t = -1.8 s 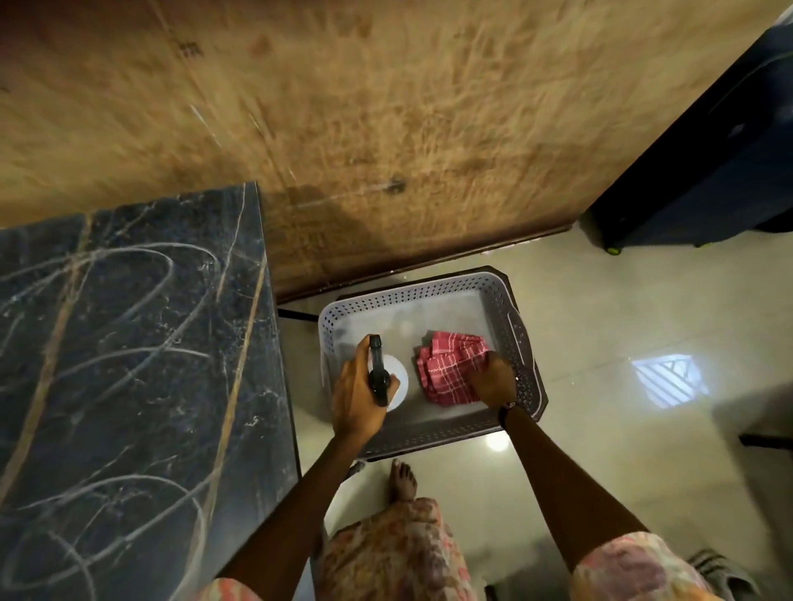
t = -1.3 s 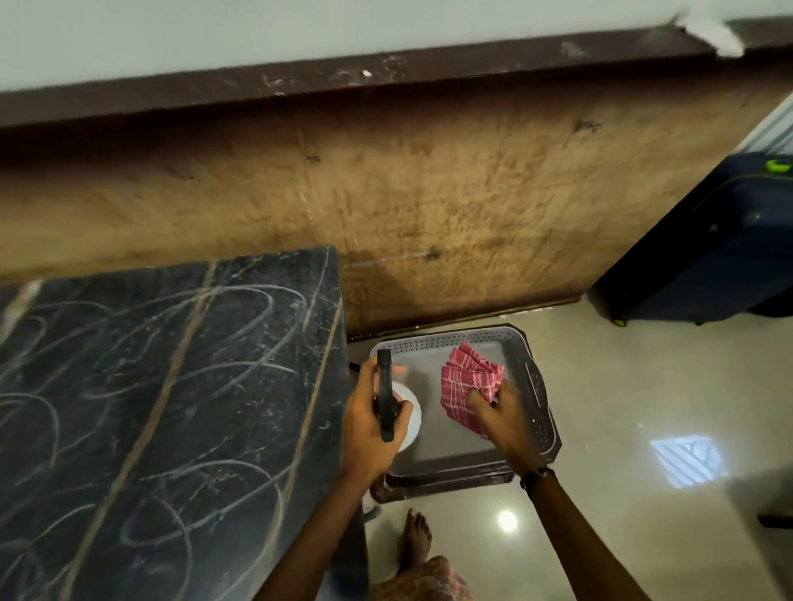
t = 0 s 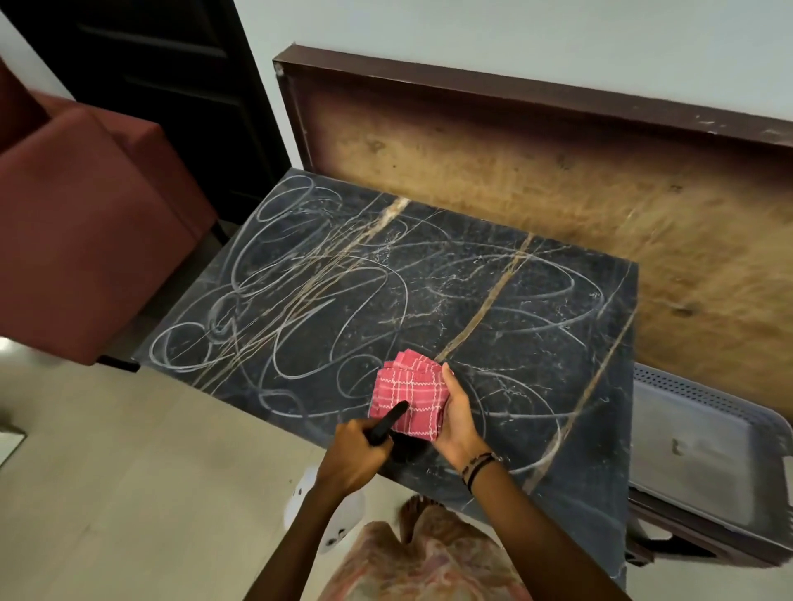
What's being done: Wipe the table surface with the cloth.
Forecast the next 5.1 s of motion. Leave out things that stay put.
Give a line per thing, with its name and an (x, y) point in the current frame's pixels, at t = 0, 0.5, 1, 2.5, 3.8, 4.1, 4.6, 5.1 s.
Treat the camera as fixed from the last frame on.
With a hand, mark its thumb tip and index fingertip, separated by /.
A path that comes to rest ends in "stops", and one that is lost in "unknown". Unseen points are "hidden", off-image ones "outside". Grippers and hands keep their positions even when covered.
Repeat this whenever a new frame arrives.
white spray bottle with black trigger: (337, 508) (337, 491) (295, 481) (82, 416) (60, 392) (58, 380) (101, 363) (131, 325)
red checked cloth: (410, 394) (398, 375) (362, 365) (206, 346) (175, 327) (204, 320) (205, 330) (202, 294)
left hand: (391, 440)/(390, 448) (388, 415)/(390, 418) (343, 403)/(346, 407) (118, 354)/(108, 355) (95, 341)/(79, 316) (93, 328)/(83, 311) (129, 309)/(130, 306) (159, 279)/(158, 280)
right hand: (441, 366)/(411, 372) (429, 343)/(395, 353) (392, 334)/(361, 345) (180, 387)/(196, 349) (155, 356)/(160, 330) (194, 349)/(196, 322) (193, 360)/(192, 332) (182, 318)/(187, 299)

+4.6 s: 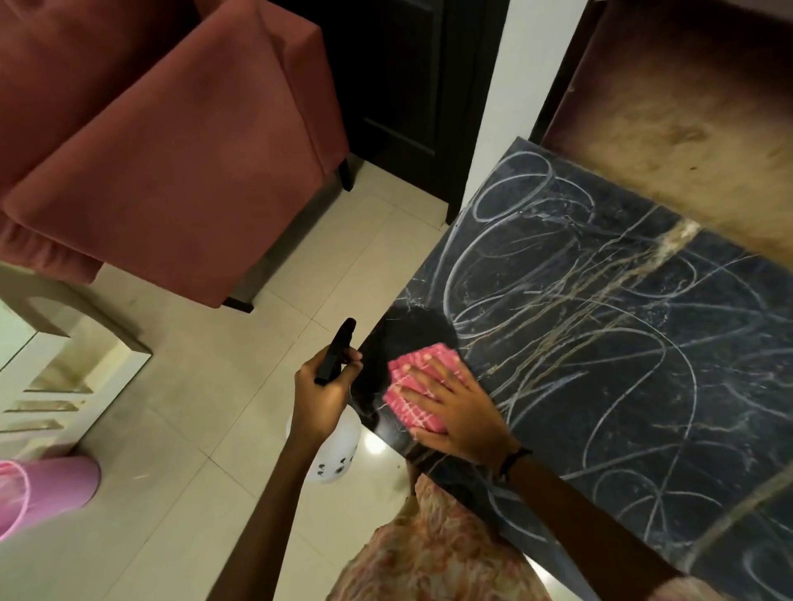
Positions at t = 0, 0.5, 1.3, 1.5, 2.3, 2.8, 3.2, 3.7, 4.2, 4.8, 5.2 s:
white spray bottle with black trigger: (335, 446) (365, 393) (386, 333) (394, 313) (429, 262) (446, 240) (469, 229) (486, 229) (481, 231) (491, 234) (507, 249)
red checked cloth: (425, 387) (413, 325) (469, 314) (487, 254) (484, 208) (521, 181) (579, 194) (595, 210) (585, 228) (626, 243) (680, 225)
left hand: (356, 363)/(360, 360) (391, 322)/(389, 323) (416, 270)/(422, 267) (428, 255)/(434, 251) (464, 214)/(468, 209) (485, 191)/(489, 188) (514, 181)/(520, 180) (536, 187)/(544, 183) (525, 184)/(531, 181) (533, 193)/(546, 187) (547, 203)/(563, 199)
right hand: (411, 426)/(403, 381) (393, 359)/(391, 325) (454, 351)/(450, 311) (462, 279)/(471, 249) (454, 228)/(466, 202) (488, 196)/(505, 174) (544, 207)/(563, 184) (561, 220)/(581, 197) (551, 244)/(570, 216) (592, 258)/(611, 233) (634, 230)/(658, 209)

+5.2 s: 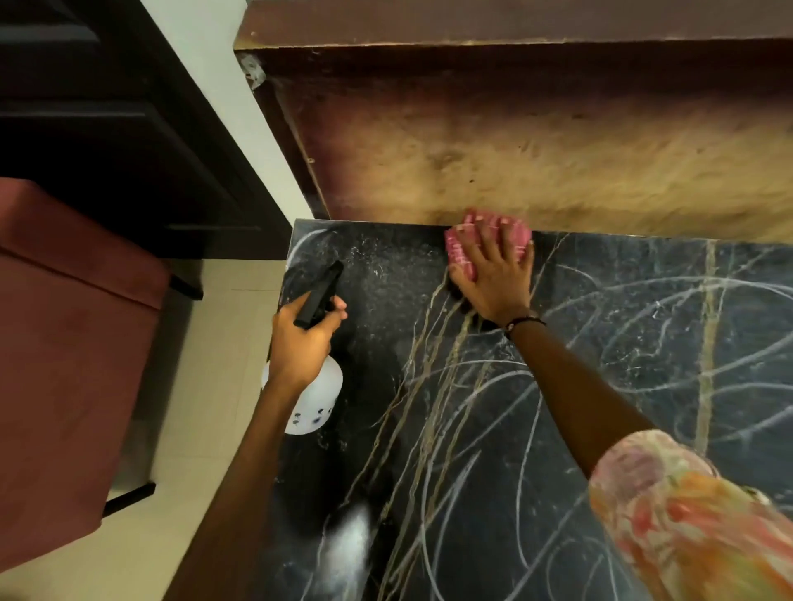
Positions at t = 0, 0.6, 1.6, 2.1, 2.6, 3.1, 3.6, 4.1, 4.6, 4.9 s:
white spray bottle with black trigger: (315, 394) (414, 433) (405, 569) outside outside outside outside outside outside outside
red checked cloth: (487, 244) (529, 258) (508, 328) (494, 367) (455, 435) (394, 515) (387, 518) (374, 554) (451, 562) outside
left hand: (336, 312)/(345, 306) (421, 350)/(439, 338) (400, 464)/(412, 454) (364, 496)/(376, 486) (320, 531)/(327, 520) (291, 583)/(298, 576) outside outside outside outside
right hand: (449, 271)/(463, 233) (493, 292)/(504, 245) (480, 371)/(478, 324) (472, 404)/(471, 353) (439, 485)/(429, 427) (382, 573)/(369, 514) (362, 573)/(362, 506) outside/(344, 541) outside/(421, 544) outside

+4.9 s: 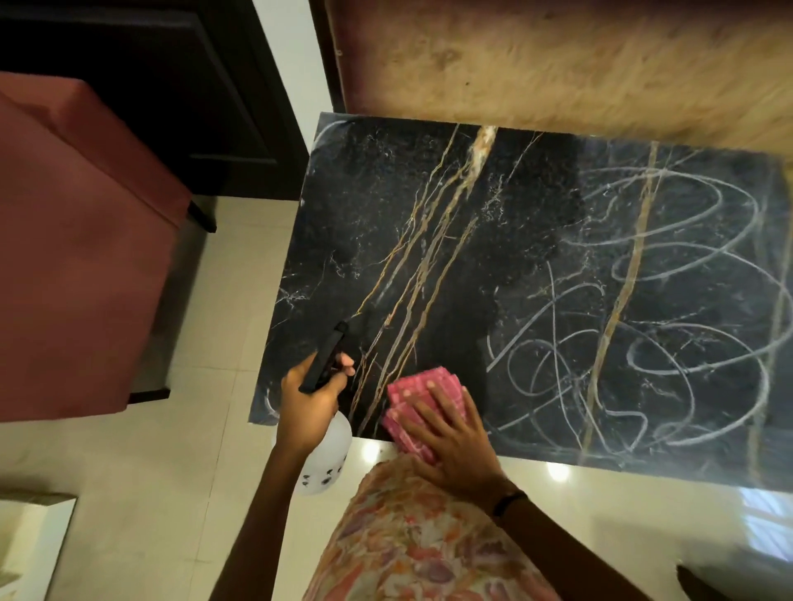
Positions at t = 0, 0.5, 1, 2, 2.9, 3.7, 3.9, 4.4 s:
white spray bottle with black trigger: (326, 447) (410, 448) (483, 441) (508, 400) (489, 337) (543, 281) (554, 268) (574, 236)
red checked cloth: (424, 410) (464, 388) (537, 365) (569, 313) (508, 248) (575, 242) (620, 199) (617, 180)
left hand: (343, 370)/(351, 361) (427, 375)/(441, 370) (489, 370)/(503, 362) (508, 335)/(523, 324) (499, 286)/(514, 274) (550, 231)/(565, 222) (563, 217)/(575, 209) (582, 187)/(597, 178)
right hand: (408, 453)/(402, 409) (448, 423)/(440, 385) (516, 398)/(509, 359) (558, 353)/(546, 314) (492, 279)/(488, 249) (565, 274)/(554, 241) (599, 224)/(598, 195) (599, 209)/(595, 178)

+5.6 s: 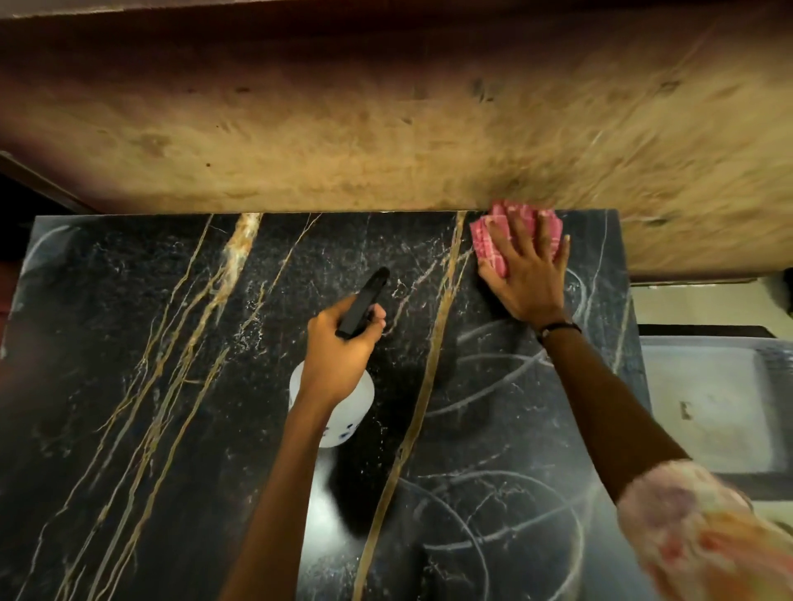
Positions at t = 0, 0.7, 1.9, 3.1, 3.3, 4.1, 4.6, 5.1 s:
white spray bottle with black trigger: (344, 404) (393, 427) (416, 535) outside outside outside outside outside
red checked cloth: (515, 239) (525, 225) (556, 333) (439, 394) (502, 445) (485, 459) (495, 580) outside
left hand: (376, 318)/(387, 319) (423, 343)/(438, 342) (444, 437)/(461, 442) (374, 523)/(390, 523) (366, 546)/(383, 552) outside outside outside
right hand: (477, 264)/(496, 221) (479, 249)/(501, 208) (516, 367)/(529, 318) (414, 440)/(413, 383) (479, 497)/(477, 436) (438, 496)/(452, 432) outside/(470, 555) outside

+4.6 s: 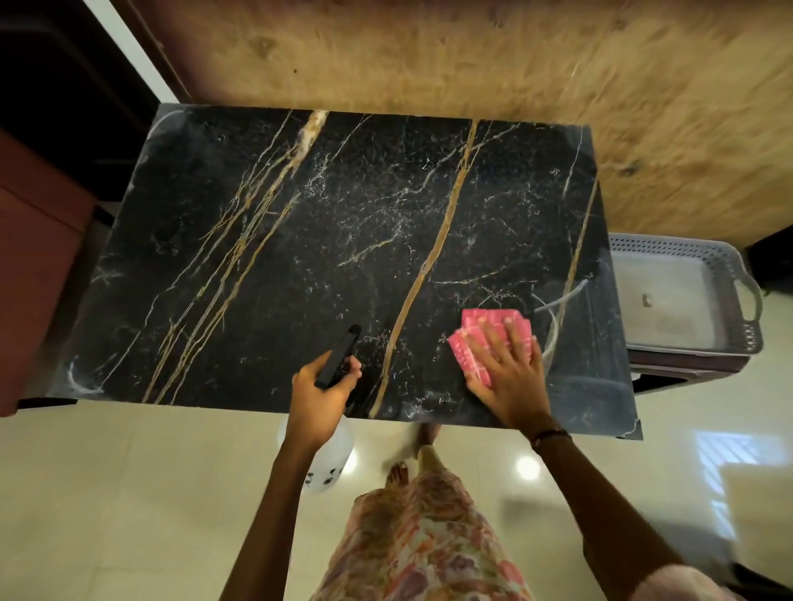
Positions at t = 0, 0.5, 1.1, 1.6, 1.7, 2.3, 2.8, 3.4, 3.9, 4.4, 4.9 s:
white spray bottle with black trigger: (328, 449) (327, 492) (404, 466) (503, 404) (506, 405) (528, 437) (494, 487) (462, 520) (446, 496) (487, 389) (517, 256)
red checked cloth: (491, 344) (417, 393) (509, 286) (602, 234) (599, 232) (609, 320) (621, 410) (558, 406) (584, 412) (602, 317) (583, 184)
left hand: (354, 372)/(361, 368) (352, 404)/(361, 405) (421, 392)/(431, 386) (506, 338)/(522, 329) (510, 341)/(525, 330) (537, 366)/(554, 361) (510, 409)/(529, 406) (488, 434)/(506, 434) (479, 416)/(496, 414) (512, 325)/(532, 321) (526, 210)/(545, 198)
right hand: (465, 375)/(473, 335) (398, 433)/(393, 390) (480, 313)/(484, 277) (571, 263)/(583, 228) (568, 258)/(581, 226) (580, 345)/(587, 310) (598, 431)/(602, 400) (521, 424)/(535, 385) (558, 439)/(562, 401) (570, 334)/(581, 304) (551, 200)/(565, 174)

